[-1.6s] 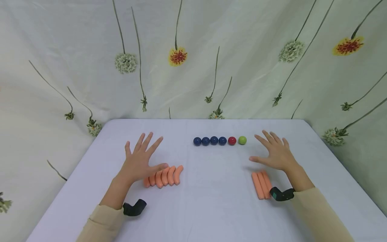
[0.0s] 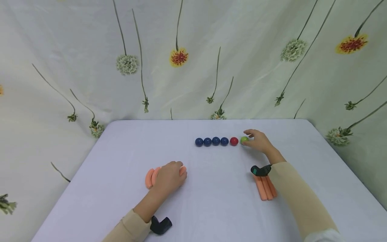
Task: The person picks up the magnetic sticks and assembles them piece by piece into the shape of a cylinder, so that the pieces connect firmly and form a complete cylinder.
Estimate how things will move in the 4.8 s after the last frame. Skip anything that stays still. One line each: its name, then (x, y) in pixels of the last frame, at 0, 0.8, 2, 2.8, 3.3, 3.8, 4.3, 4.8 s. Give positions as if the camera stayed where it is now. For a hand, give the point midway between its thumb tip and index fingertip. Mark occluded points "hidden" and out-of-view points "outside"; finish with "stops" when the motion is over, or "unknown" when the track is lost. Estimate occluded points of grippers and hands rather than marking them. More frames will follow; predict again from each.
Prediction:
green ball: (244, 141) (245, 140) (245, 137) (240, 144) (232, 150) (225, 154) (219, 158) (217, 160)
curved peach magnetic stick: (182, 172) (185, 171) (188, 162) (193, 160) (196, 159) (200, 159) (202, 160) (204, 161)
left hand: (176, 169) (176, 175) (182, 162) (187, 159) (190, 159) (194, 159) (196, 160) (197, 162)
right hand: (235, 137) (235, 140) (235, 137) (229, 144) (221, 150) (214, 154) (209, 158) (207, 160)

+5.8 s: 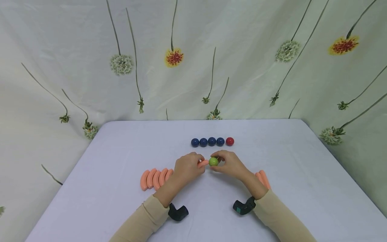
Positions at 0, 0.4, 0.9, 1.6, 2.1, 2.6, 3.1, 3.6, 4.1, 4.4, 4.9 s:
green ball: (213, 161) (214, 163) (216, 165) (217, 169) stops
curved peach magnetic stick: (203, 163) (204, 164) (205, 165) (207, 167) (208, 166) (211, 164) (209, 161) stops
left hand: (197, 164) (197, 165) (197, 166) (199, 166) (201, 165) (204, 162) (185, 162) (168, 172) (170, 173) (170, 173) (165, 171)
right hand: (203, 162) (204, 163) (205, 165) (207, 169) stops

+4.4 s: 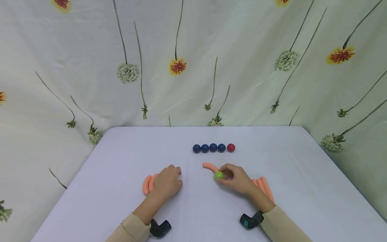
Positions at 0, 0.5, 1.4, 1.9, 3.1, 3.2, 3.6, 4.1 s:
curved peach magnetic stick: hidden (174, 178) (181, 172) (187, 177) (205, 187) (206, 188) (209, 189) (212, 188)
left hand: (172, 178) (167, 176) (174, 172) (181, 169) (196, 183) (196, 183) (198, 185) (199, 185)

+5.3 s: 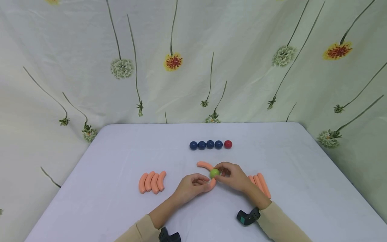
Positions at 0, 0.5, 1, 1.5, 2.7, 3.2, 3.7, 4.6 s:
green ball: (215, 173) (214, 175) (214, 174) (212, 174) (210, 174) (207, 177) stops
curved peach magnetic stick: (206, 165) (203, 169) (203, 170) (199, 174) (205, 190) (207, 194) stops
curved peach magnetic stick: (212, 186) (213, 190) (216, 191) (217, 191) (221, 174) (218, 173) (217, 174) (215, 171)
left hand: (202, 182) (204, 186) (197, 177) (193, 174) (198, 181) (198, 177) stops
right hand: (206, 172) (205, 173) (206, 173) (204, 173) (204, 173) (201, 176) (202, 173) (216, 150)

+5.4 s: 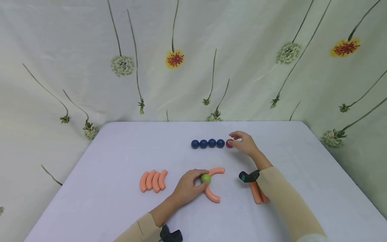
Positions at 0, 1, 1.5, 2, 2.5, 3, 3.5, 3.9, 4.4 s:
curved peach magnetic stick: (216, 171) (215, 171) (213, 169) (213, 169) (212, 168) stops
red ball: (230, 143) (231, 143) (231, 145) (227, 149) (227, 154) (225, 160) (223, 166) stops
right hand: (221, 138) (222, 143) (222, 145) (219, 150) (218, 155) (216, 161) (214, 166) stops

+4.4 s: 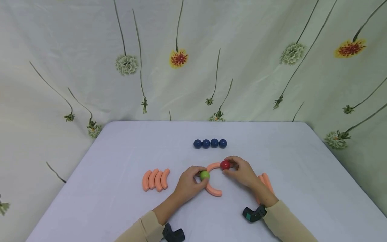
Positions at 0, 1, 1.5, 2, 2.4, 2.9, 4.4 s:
curved peach magnetic stick: (213, 191) (220, 194) (221, 194) (220, 192) stops
red ball: (226, 165) (220, 165) (219, 164) (218, 163) (217, 163) (214, 161) (215, 161)
dark blue ball: (223, 143) (223, 143) (223, 143) (223, 143) (223, 143) (223, 144) (231, 153)
left hand: (200, 174) (205, 178) stops
right hand: (216, 165) (216, 164) (216, 163) (222, 153) (221, 142) (217, 143) (222, 153)

